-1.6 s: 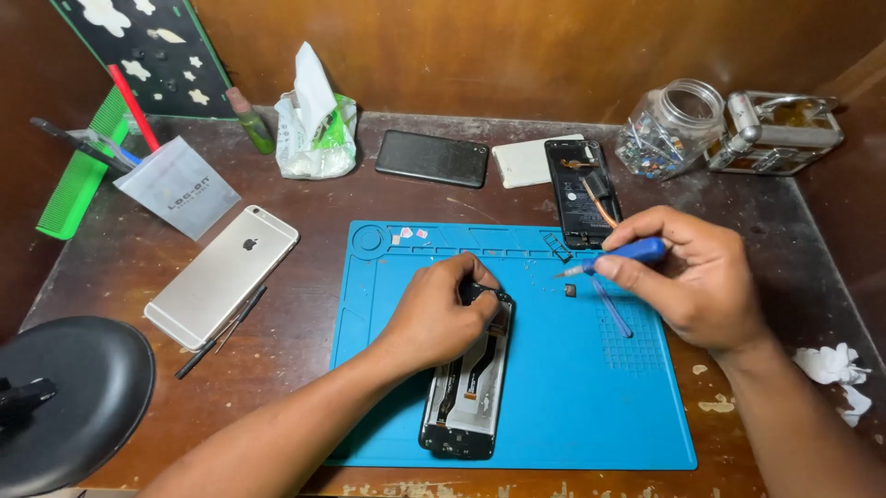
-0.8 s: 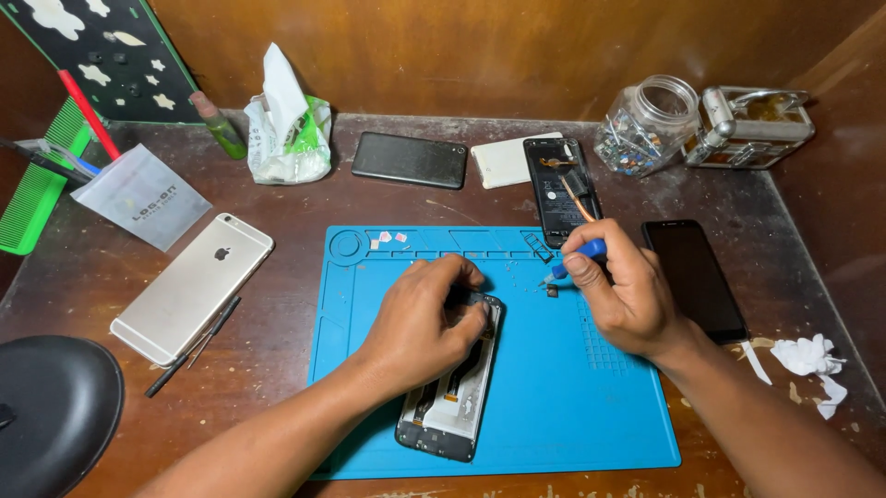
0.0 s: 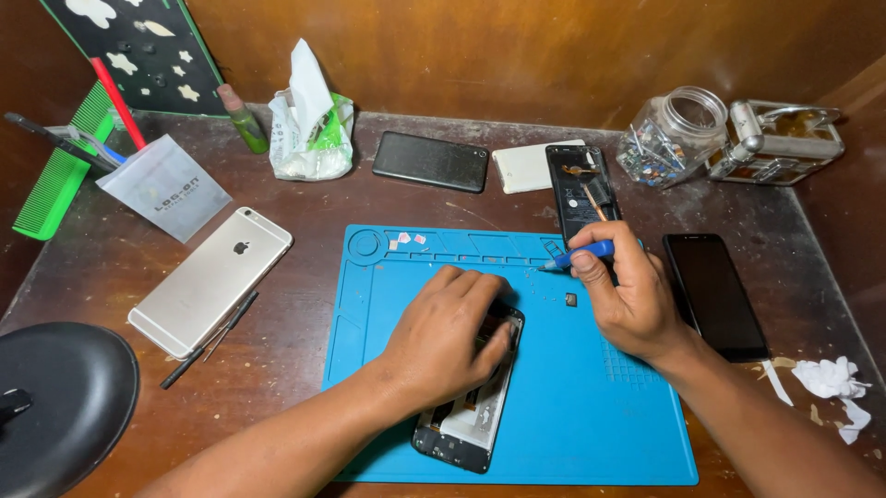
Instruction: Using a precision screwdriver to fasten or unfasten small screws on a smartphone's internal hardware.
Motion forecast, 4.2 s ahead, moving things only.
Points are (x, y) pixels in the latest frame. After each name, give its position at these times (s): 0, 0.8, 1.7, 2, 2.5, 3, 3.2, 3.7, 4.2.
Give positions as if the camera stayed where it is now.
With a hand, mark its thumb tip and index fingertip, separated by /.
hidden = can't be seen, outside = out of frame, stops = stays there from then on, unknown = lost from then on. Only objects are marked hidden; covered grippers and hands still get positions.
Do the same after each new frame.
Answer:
blue precision screwdriver: (579, 256) (589, 267) (586, 272) (579, 283) (579, 298) (580, 301) (578, 306) (580, 305) (567, 292)
left hand: (505, 328)/(504, 295) (519, 313)/(513, 279) (513, 306)/(512, 313) (512, 310)/(508, 312) (508, 311)/(505, 311) (508, 312)/(507, 313) (509, 312)/(507, 314) (512, 316)/(513, 309) (478, 299)/(475, 298)
right hand: (579, 249)/(572, 244) (628, 249)/(596, 250) (616, 261)/(590, 258) (613, 276)/(587, 273) (608, 294)/(587, 285) (608, 300)/(587, 290) (600, 313)/(581, 299) (596, 310)/(580, 296) (572, 291)/(566, 280)

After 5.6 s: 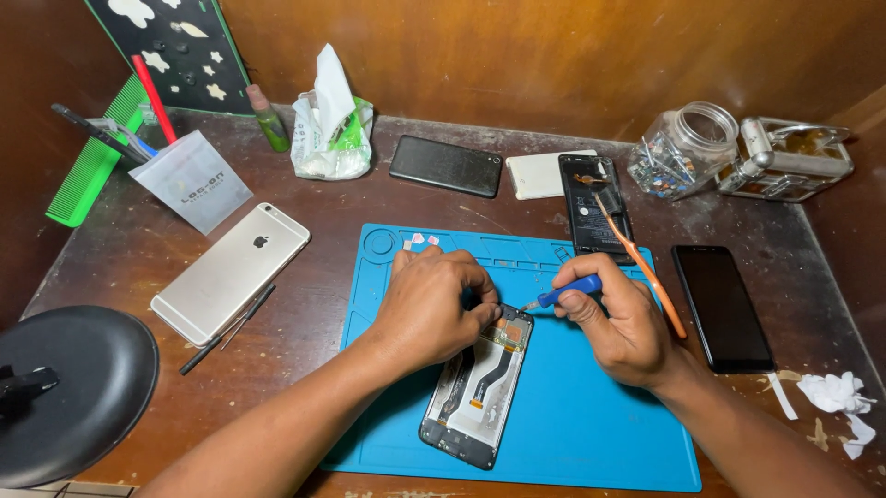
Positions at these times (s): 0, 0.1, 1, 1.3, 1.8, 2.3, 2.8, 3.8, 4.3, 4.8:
blue precision screwdriver: (563, 293) (563, 294) (573, 292) (587, 279) (589, 284) (581, 292) (577, 303) (601, 280) (596, 283) (589, 308)
left hand: (489, 308)/(485, 311) (489, 307)/(486, 310) (499, 317)/(501, 297) (519, 317)/(520, 297) (518, 312)/(509, 306) (515, 310)/(507, 309) (515, 314)/(512, 311) (528, 308)/(528, 296) (531, 303)/(531, 300) (518, 313)/(513, 315)
right hand: (565, 291)/(554, 286) (567, 291)/(555, 288) (588, 285)/(571, 285) (622, 267)/(592, 268) (628, 271)/(597, 270) (605, 290)/(586, 284) (578, 304)/(574, 290) (639, 268)/(609, 264) (635, 275)/(605, 270) (606, 311)/(593, 293)

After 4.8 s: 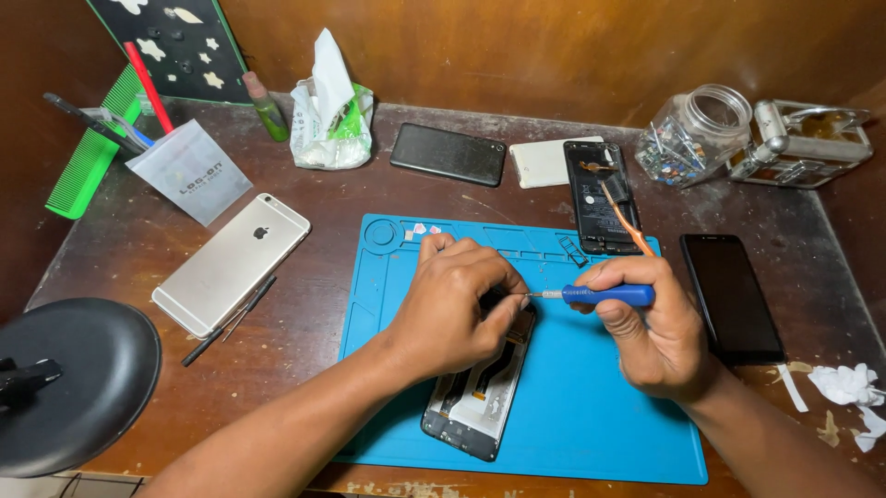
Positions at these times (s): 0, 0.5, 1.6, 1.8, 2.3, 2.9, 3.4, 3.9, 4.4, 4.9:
blue precision screwdriver: (592, 295) (591, 295) (568, 291) (566, 289) (555, 291) (535, 289) (535, 284) (534, 278) stops
left hand: (520, 300)/(514, 303) (520, 304)/(514, 303) (481, 296)/(481, 294) (481, 296)/(481, 293) (484, 300)/(482, 297) (484, 300)/(481, 297) (481, 298)/(481, 296) (477, 303)/(478, 300) (466, 299)/(473, 303) (467, 298)/(473, 305)
right hand: (610, 297)/(597, 280) (604, 298)/(596, 279) (571, 290)/(560, 280) (571, 288)/(560, 281) (549, 288)/(536, 284) (549, 290)/(520, 260) (547, 276)/(525, 256) (540, 276)/(523, 252) (532, 279)/(523, 258) (541, 265)/(526, 253)

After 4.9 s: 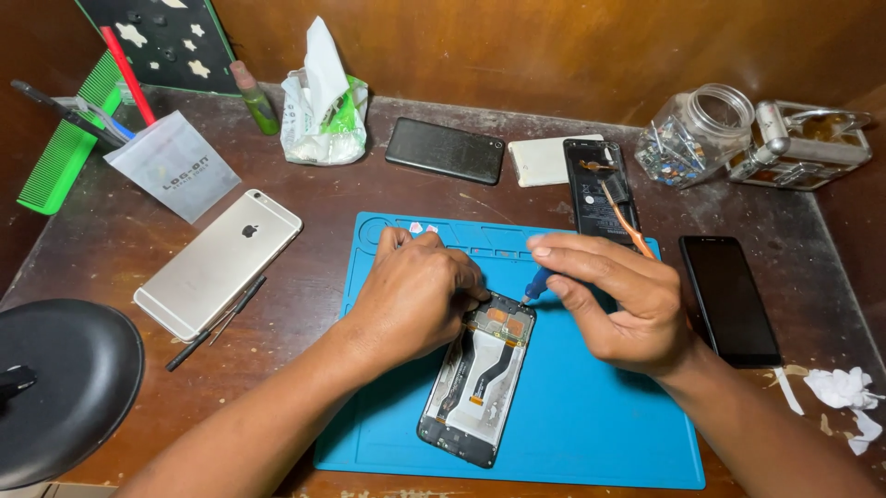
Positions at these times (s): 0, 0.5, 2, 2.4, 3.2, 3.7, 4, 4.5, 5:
blue precision screwdriver: (540, 281) (539, 291) (535, 280) (543, 284) (544, 279) (609, 249) (596, 248) (586, 246) (603, 256)
left hand: (465, 301)/(472, 308) (463, 301)/(470, 309) (456, 298)/(468, 306) (459, 300)/(471, 308) (456, 301)/(470, 308) (472, 303)/(487, 292) (478, 305)/(490, 292) (494, 312)/(493, 290) (526, 296)/(518, 267)
right hand: (544, 271)/(529, 258) (538, 305)/(514, 278) (530, 282)/(516, 267) (529, 296)/(540, 289) (531, 283)/(539, 271) (608, 237)/(600, 235) (592, 242)/(589, 239) (579, 240)/(576, 239) (631, 246)/(615, 243)

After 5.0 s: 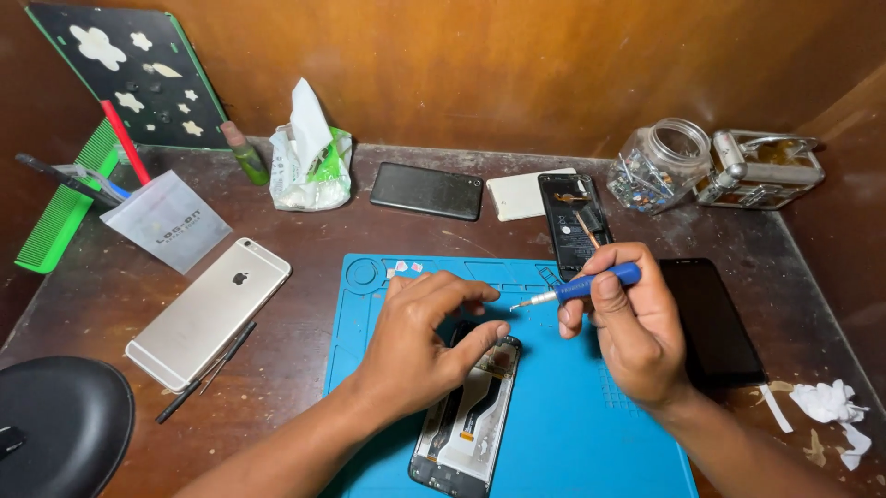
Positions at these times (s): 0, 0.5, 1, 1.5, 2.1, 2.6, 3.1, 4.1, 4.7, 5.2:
blue precision screwdriver: (579, 288) (573, 297) (569, 307) (567, 313) (561, 320) (562, 328) (565, 315) (538, 296) (548, 292) (553, 306)
left hand: (507, 331)/(498, 303) (503, 320)/(502, 322) (498, 324)/(498, 327) (492, 324)/(493, 328) (493, 330)/(494, 332) (502, 336)/(505, 337) (505, 335)/(504, 339) (472, 327)/(482, 328) (498, 338)/(496, 344) (498, 331)/(497, 339)
right hand: (603, 278)/(589, 275) (595, 293)/(585, 283) (587, 307)/(584, 293) (581, 317)/(580, 299) (564, 333)/(567, 306) (575, 339)/(566, 315) (567, 328)/(613, 299) (535, 308)/(552, 259) (553, 297)/(575, 248) (551, 322)/(585, 278)

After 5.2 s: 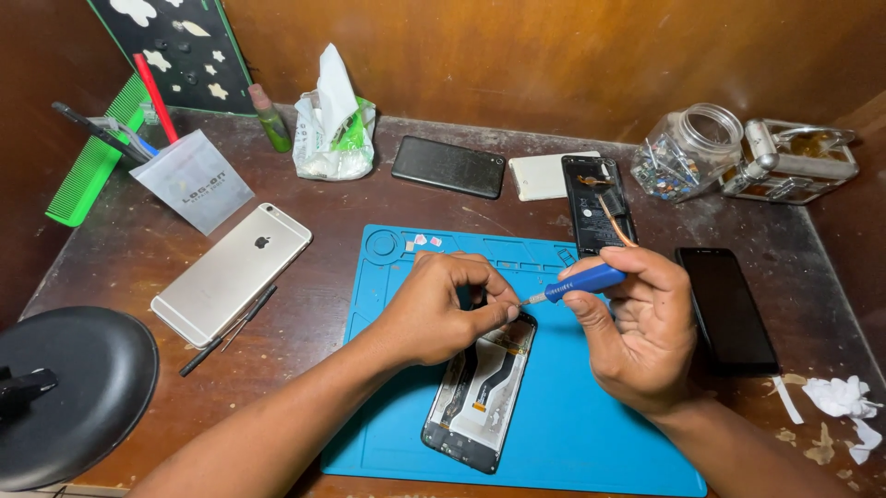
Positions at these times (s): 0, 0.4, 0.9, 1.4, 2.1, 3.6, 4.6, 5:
blue precision screwdriver: (576, 284) (573, 279) (575, 275) (584, 274) (582, 277) (545, 292) (540, 294) (532, 296)
left hand: (517, 306)/(516, 314) (520, 308)/(518, 315) (523, 311)/(530, 309) (530, 322)/(526, 301) (524, 305)/(515, 312) (477, 305)/(474, 307) stops
right hand: (572, 300)/(611, 257) (561, 302)/(601, 245) (564, 299)/(602, 239) (571, 294)/(625, 239) (568, 300)/(619, 245) (545, 305)/(560, 255) (541, 307)/(547, 262) (529, 310)/(528, 266)

